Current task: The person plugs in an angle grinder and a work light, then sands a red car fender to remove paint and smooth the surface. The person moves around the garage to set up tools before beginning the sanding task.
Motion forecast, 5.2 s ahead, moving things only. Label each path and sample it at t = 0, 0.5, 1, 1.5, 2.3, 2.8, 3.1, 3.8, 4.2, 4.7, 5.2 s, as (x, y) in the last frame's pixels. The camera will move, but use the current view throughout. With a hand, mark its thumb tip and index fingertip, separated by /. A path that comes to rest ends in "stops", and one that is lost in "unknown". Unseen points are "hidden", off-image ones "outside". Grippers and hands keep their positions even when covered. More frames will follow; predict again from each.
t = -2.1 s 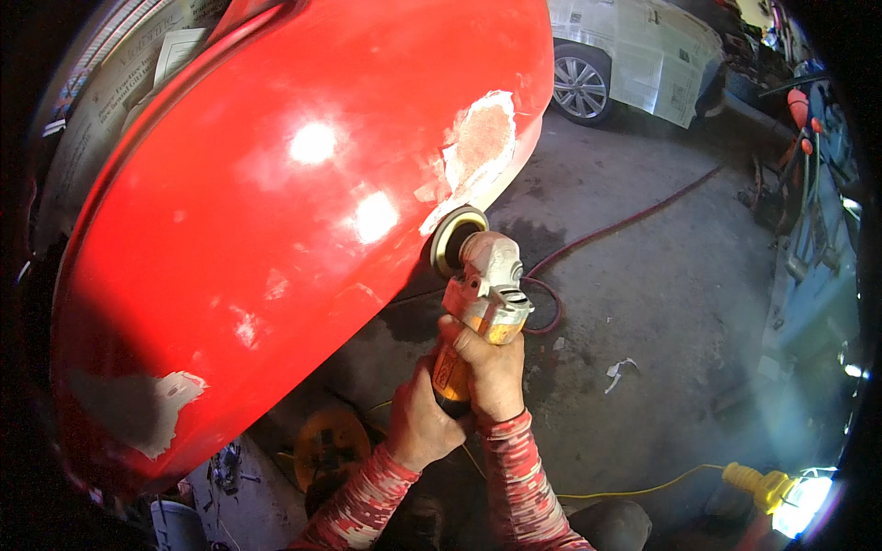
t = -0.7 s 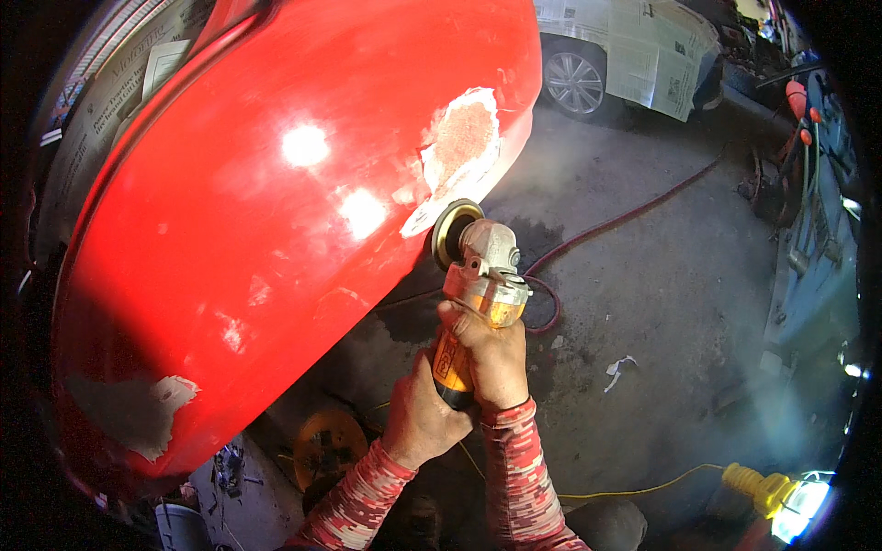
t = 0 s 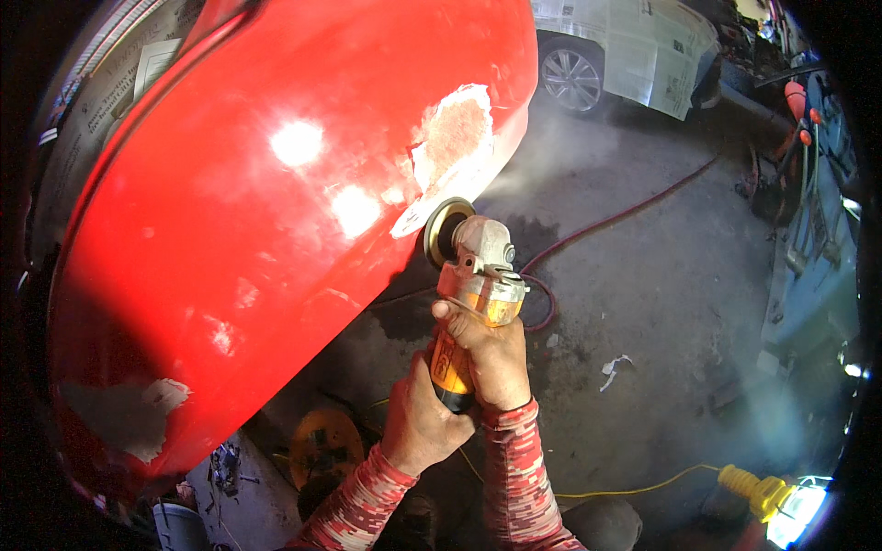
yellow angle grinder: (478, 291) (473, 295) (466, 298) (455, 303) (449, 313) (443, 314) (444, 311) (436, 326) (446, 320) (459, 315) (450, 319)
left hand: (476, 404)/(444, 354) (467, 405)/(436, 353) (455, 403)/(419, 350) (442, 410)/(412, 349) (433, 426)/(392, 376) (427, 427)/(387, 373) (423, 426)/(388, 371) (428, 440)/(392, 386) (440, 433)/(407, 381) (453, 430)/(420, 375) (450, 433)/(411, 379)
right hand: (441, 307)/(448, 294) (437, 309)/(445, 294) (425, 317)/(438, 295) (418, 322)/(432, 295) (413, 336)/(424, 299) (401, 340)/(411, 311) (402, 340)/(416, 308) (402, 348)/(408, 325) (406, 338)/(416, 320) (413, 330)/(429, 310) (406, 335)/(417, 325)

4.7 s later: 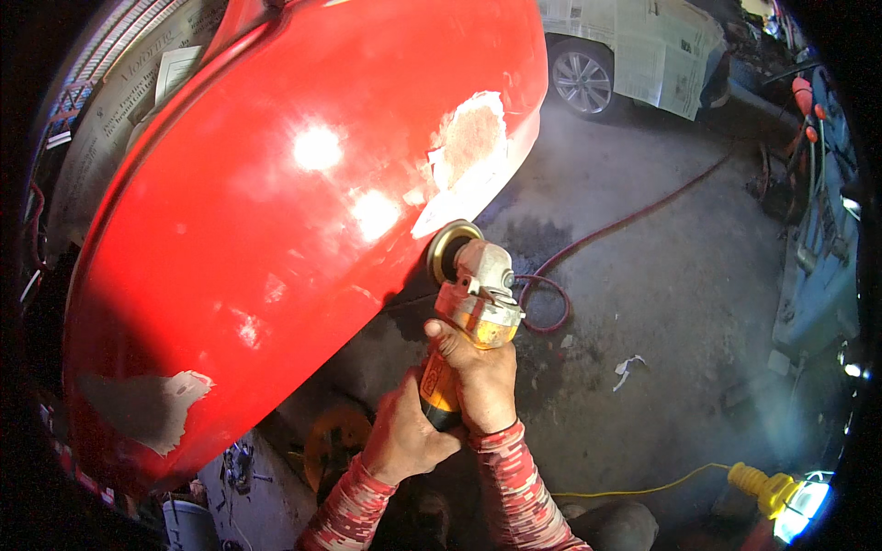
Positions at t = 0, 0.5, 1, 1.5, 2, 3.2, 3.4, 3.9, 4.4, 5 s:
yellow angle grinder: (474, 313) (465, 316) (462, 313) (460, 309) (473, 293) (522, 235) (516, 241) (522, 236) (523, 231) (513, 264)
left hand: (467, 425)/(436, 371) (464, 428)/(427, 375) (456, 432)/(419, 374) (448, 423)/(414, 359) (456, 403)/(422, 354) (502, 340)/(468, 295) (499, 345)/(464, 297) (508, 343)/(469, 297) (505, 338)/(467, 302) (490, 358)/(458, 321)
right hand: (430, 326)/(445, 308) (423, 331)/(434, 322) (423, 337)/(430, 317) (425, 327)/(433, 308) (437, 310)/(442, 296) (507, 231)/(491, 231) (500, 237)/(487, 237) (506, 227)/(493, 228) (509, 224)/(494, 224) (499, 251)/(487, 252)

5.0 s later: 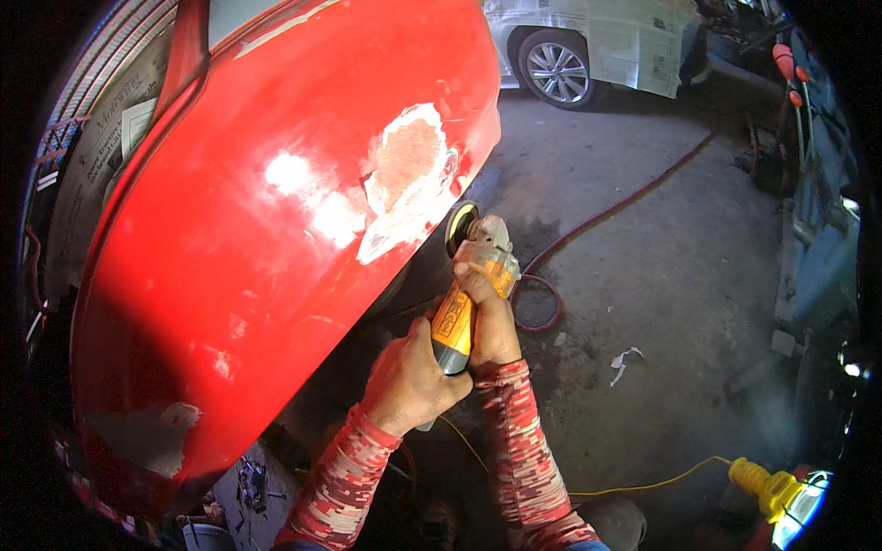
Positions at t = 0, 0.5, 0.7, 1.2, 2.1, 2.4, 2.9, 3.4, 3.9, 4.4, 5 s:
yellow angle grinder: (480, 274) (472, 268) (472, 265) (472, 266) (457, 287) (451, 287) (452, 283) (462, 278) (482, 267) (488, 253) (476, 256)
left hand: (465, 371)/(430, 337) (473, 374)/(432, 335) (471, 369)/(432, 330) (468, 374)/(427, 338) (446, 392)/(408, 343) (439, 387)/(405, 334) (431, 384)/(401, 334) (441, 378)/(411, 333) (459, 355)/(433, 311) (466, 340)/(441, 297) (462, 341)/(436, 296)
right hand: (462, 263)/(455, 264) (450, 266)/(446, 266) (452, 260)/(446, 263) (449, 260)/(442, 262) (433, 289)/(427, 283) (417, 299)/(429, 277) (418, 296)/(426, 272) (426, 289)/(434, 267) (452, 281)/(457, 261) (459, 268)/(462, 249) (442, 272)/(451, 240)

